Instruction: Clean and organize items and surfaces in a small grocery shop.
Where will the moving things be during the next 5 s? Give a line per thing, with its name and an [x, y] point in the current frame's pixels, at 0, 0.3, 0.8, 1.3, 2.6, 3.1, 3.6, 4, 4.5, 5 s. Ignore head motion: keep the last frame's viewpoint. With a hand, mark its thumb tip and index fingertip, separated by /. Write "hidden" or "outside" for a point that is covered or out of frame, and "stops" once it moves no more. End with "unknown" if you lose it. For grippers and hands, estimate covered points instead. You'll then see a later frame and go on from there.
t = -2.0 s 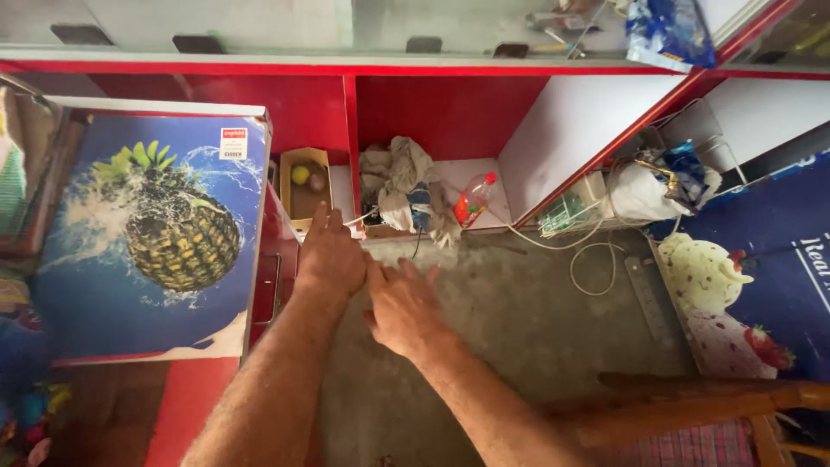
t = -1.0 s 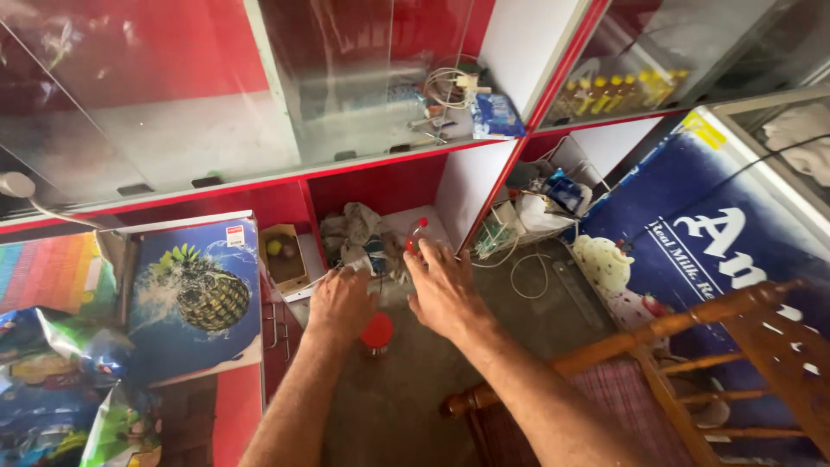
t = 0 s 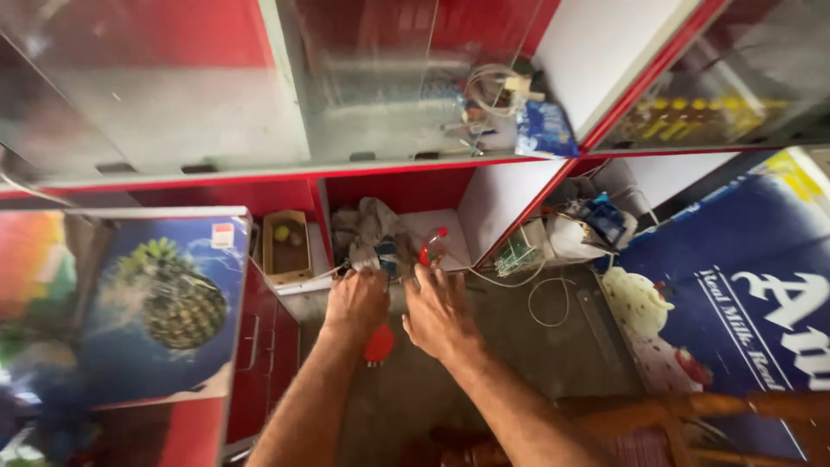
white cleaning rag: [345, 228] [345, 228] [345, 228] [345, 228] [345, 228] [345, 228] [382, 253] [386, 247] [392, 264] [392, 251]
crumpled beige cloth: [375, 227] [375, 227] [375, 227] [375, 227] [376, 217] [377, 219] [420, 299] stops
blue cloth: [386, 253] [386, 253] [386, 253] [386, 253] [379, 244] [396, 221] stops
left hand: [385, 296]/[378, 283] [398, 287]/[396, 282] [386, 274]/[383, 269] [380, 271]/[375, 262] [374, 255]/[371, 245] [377, 250]/[368, 227] [378, 281]/[379, 278] [382, 248]/[368, 231] [372, 228]/[370, 221] [366, 216]/[362, 211]
right hand: [406, 318]/[410, 278] [415, 310]/[417, 280] [397, 293]/[394, 269] [389, 280]/[385, 265] [390, 261]/[388, 247] [374, 244]/[370, 237] [376, 260]/[383, 253] [390, 249]/[393, 239] [374, 240]/[371, 225] [381, 242]/[381, 215]

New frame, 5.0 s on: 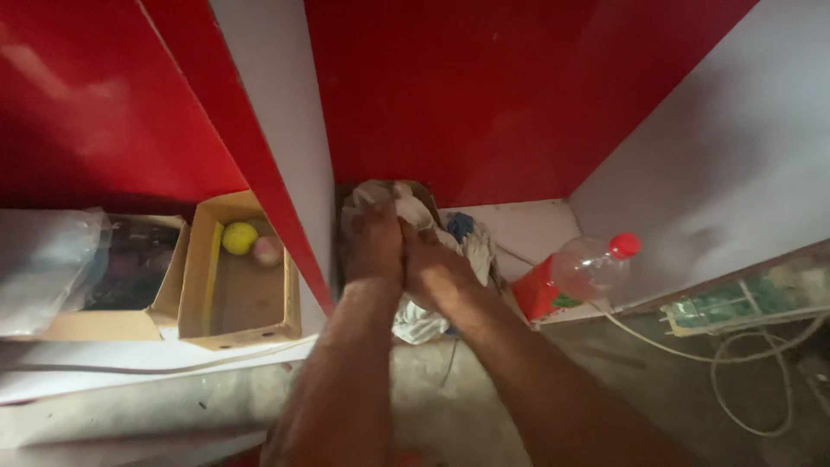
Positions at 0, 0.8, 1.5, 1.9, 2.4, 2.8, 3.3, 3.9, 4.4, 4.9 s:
white cleaning rag: [419, 279] [495, 286] outside hidden hidden hidden hidden hidden hidden hidden
left hand: [384, 214]/[378, 204] [472, 273]/[433, 224] [664, 273]/[608, 177] unknown
right hand: [404, 263]/[410, 216] [494, 220]/[503, 215] [786, 56]/[745, 102] unknown

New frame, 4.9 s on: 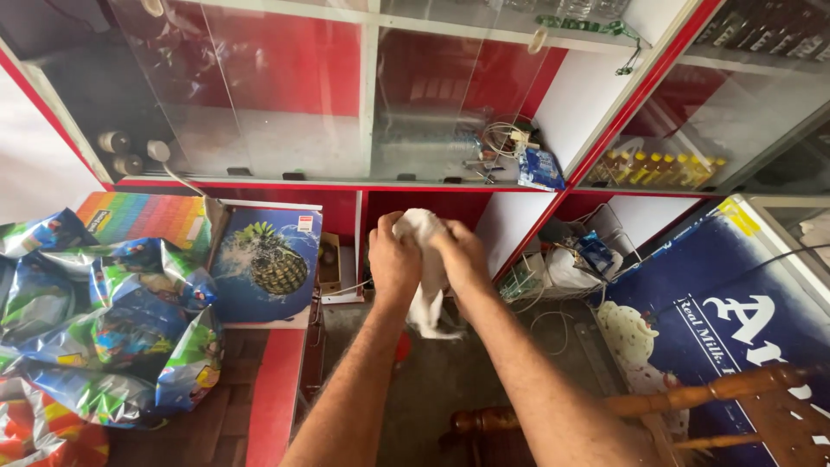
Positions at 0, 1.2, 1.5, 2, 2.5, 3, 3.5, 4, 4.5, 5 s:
white cleaning rag: [427, 270] [449, 294] [464, 296] [478, 312] [498, 248] [506, 236] [506, 235] [507, 271] [502, 291] [489, 297]
left hand: [405, 234]/[398, 215] [454, 248]/[448, 237] [463, 252]/[458, 243] [486, 237]/[475, 241] [489, 212]/[483, 208] [505, 193]/[500, 190] [512, 190]/[509, 189] [508, 229]/[504, 229] [492, 256]/[489, 256] [475, 269]/[472, 263]
right hand: [434, 234]/[427, 229] [480, 239]/[481, 241] [481, 253]/[485, 244] [487, 248]/[497, 244] [505, 218]/[518, 203] [520, 198]/[521, 214] [521, 201]/[527, 188] [522, 239]/[528, 230] [511, 258]/[522, 256] [492, 274]/[504, 263]

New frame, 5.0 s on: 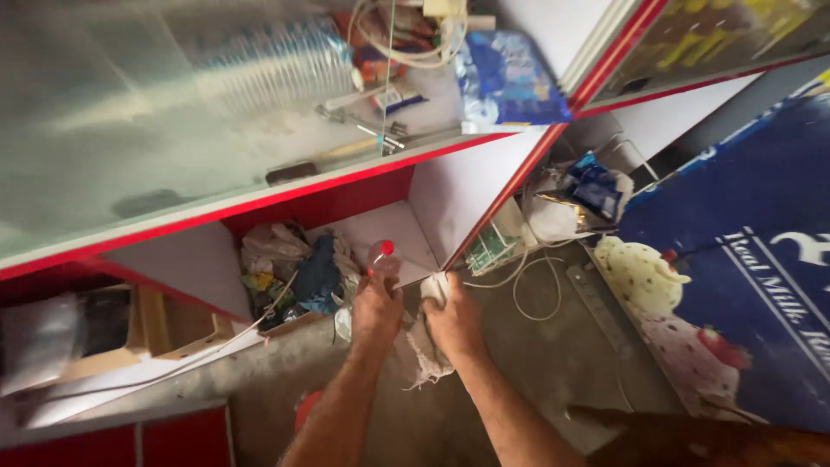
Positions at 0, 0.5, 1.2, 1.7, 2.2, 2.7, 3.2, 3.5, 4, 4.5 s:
white cleaning rag: [427, 340] [418, 318] [409, 324] [411, 329] [423, 460] outside outside hidden hidden hidden
clear plastic bottle with orange label: [383, 266] [389, 265] [396, 265] [397, 289] outside hidden hidden hidden hidden hidden
small red bottle cap: [386, 248] [394, 250] [403, 254] [407, 261] [361, 421] outside hidden hidden hidden hidden
left hand: [397, 289]/[392, 279] [400, 260]/[401, 241] [400, 262]/[397, 242] [421, 272]/[403, 252] [398, 373]/[357, 328] outside outside unknown
right hand: [426, 298]/[443, 271] [419, 281]/[429, 263] [411, 290]/[431, 256] [398, 291]/[437, 247] [396, 384]/[430, 304] outside outside unknown

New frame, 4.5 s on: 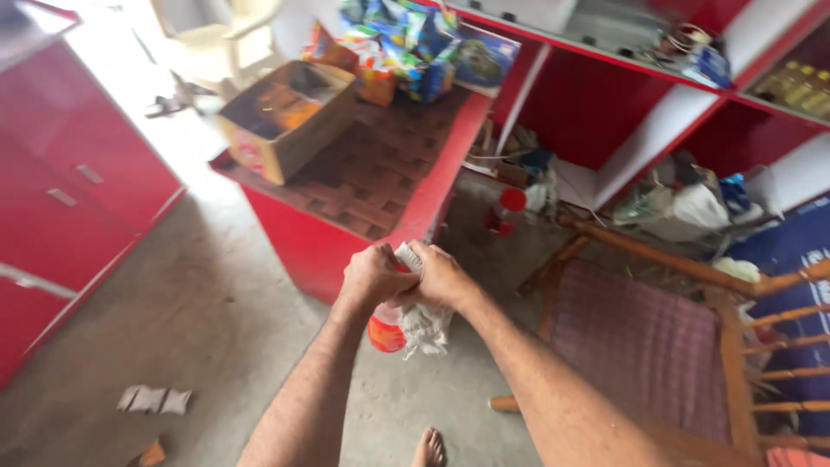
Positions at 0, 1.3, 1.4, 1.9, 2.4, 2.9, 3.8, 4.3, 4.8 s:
white cleaning rag: [423, 318] [120, 264] [118, 243] [152, 158] [19, 63] outside outside outside outside
clear plastic bottle with orange label: [388, 318] [69, 279] [74, 251] [94, 138] outside outside outside outside outside
small red bottle cap: [401, 269] [42, 199] [39, 177] [71, 65] outside outside outside outside outside
left hand: [413, 280]/[392, 269] [55, 220]/[47, 207] [13, 188]/[18, 173] [133, 131]/[56, 69] [23, 47]/outside outside outside outside outside
right hand: [393, 304]/[407, 257] [13, 229]/[32, 187] [3, 198]/[31, 162] [45, 78]/[80, 63] outside outside outside outside outside

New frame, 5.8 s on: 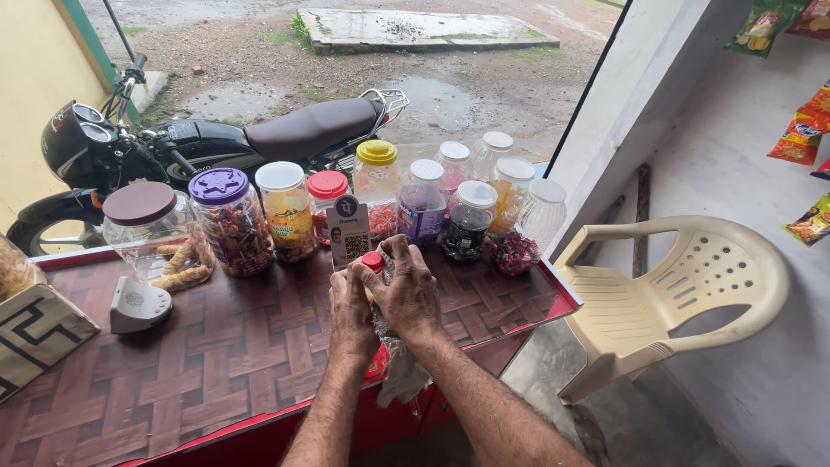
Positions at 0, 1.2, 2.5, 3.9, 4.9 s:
white cleaning rag: [401, 357] [396, 356] [399, 354] [398, 372] [410, 373]
small red bottle cap: [372, 261] [357, 251] [368, 247] hidden hidden
left hand: [373, 300]/[365, 251] [356, 258]/[349, 258] [385, 282]/[362, 238] [323, 280]/[333, 274] [352, 262]/[361, 250]
right hand: [355, 267]/[386, 249] [344, 257]/[355, 247] [375, 247]/[370, 243] [349, 289]/[369, 264] [358, 281]/[385, 261]

